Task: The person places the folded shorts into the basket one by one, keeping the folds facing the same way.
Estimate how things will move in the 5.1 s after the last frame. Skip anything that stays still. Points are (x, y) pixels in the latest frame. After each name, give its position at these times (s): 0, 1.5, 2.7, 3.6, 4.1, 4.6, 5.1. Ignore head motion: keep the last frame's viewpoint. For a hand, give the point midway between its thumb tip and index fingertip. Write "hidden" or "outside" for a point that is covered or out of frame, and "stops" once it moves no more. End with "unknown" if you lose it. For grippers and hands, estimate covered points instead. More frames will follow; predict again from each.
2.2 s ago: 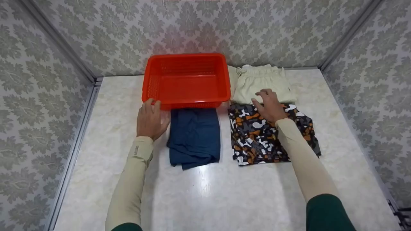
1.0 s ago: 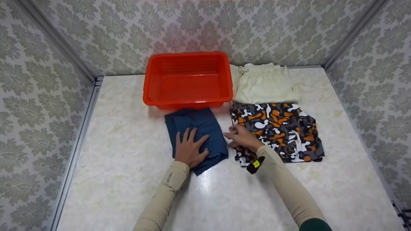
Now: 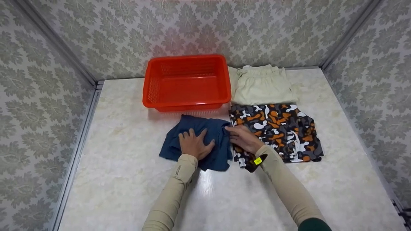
folded blue shorts: (197, 142) (209, 138) (206, 112) (196, 79) (196, 84) (194, 86) (194, 87)
left hand: (206, 133) (185, 135) (178, 97) (177, 77) (179, 84) (178, 91) (181, 85)
right hand: (224, 130) (226, 122) (223, 98) (212, 71) (210, 76) (206, 84) (227, 72)

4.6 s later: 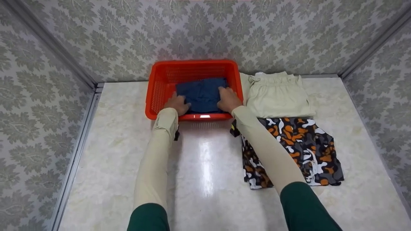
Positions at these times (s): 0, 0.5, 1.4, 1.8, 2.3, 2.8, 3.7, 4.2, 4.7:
folded orange camouflage shorts: (292, 152) (292, 152) (273, 155) (264, 157) (250, 159) (239, 160) stops
left hand: (184, 100) (188, 95) (227, 158) (235, 154) (222, 159) (210, 159) (193, 152) (199, 148) (194, 149)
right hand: (215, 93) (241, 83) unknown

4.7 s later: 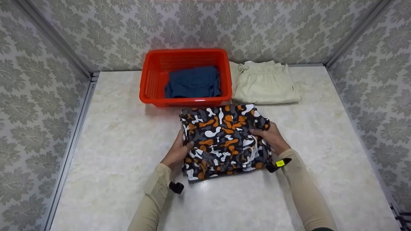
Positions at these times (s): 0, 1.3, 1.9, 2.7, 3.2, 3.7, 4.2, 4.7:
folded orange camouflage shorts: (225, 142) (192, 77) (191, 77) (189, 80) stops
left hand: (186, 131) (155, 69) (157, 70) (185, 91) (183, 92) (182, 88) (184, 106) (204, 136)
right hand: (247, 125) (219, 64) (216, 68) (190, 89) (188, 92) (210, 63) (251, 92) (248, 106)

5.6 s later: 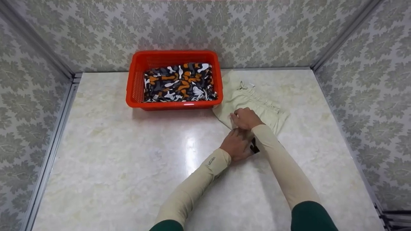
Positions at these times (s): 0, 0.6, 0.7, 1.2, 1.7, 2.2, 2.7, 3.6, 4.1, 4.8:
folded cream shorts: (250, 109) (248, 118) (248, 120) (246, 132) (238, 138) (227, 138) (220, 136) (219, 137) (218, 141) (192, 91)
left hand: (248, 140) (244, 146) (241, 146) (229, 141) (215, 138) (201, 131) (185, 124) (185, 130) (180, 136) (152, 90)
right hand: (229, 115) (234, 110) (235, 111) (237, 114) (237, 122) (251, 115) (245, 121) (237, 127) (239, 129) (217, 82)

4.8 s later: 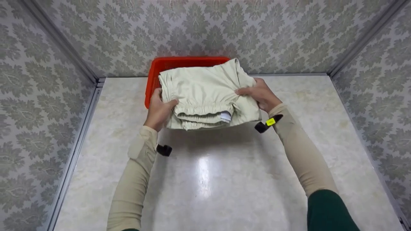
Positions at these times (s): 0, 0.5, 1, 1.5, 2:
folded cream shorts: (207, 95) (193, 80) (195, 85) (193, 84) hidden
left hand: (170, 94) (158, 72) (173, 78) (192, 93) unknown
right hand: (232, 87) (216, 73) (210, 73) (198, 90) unknown

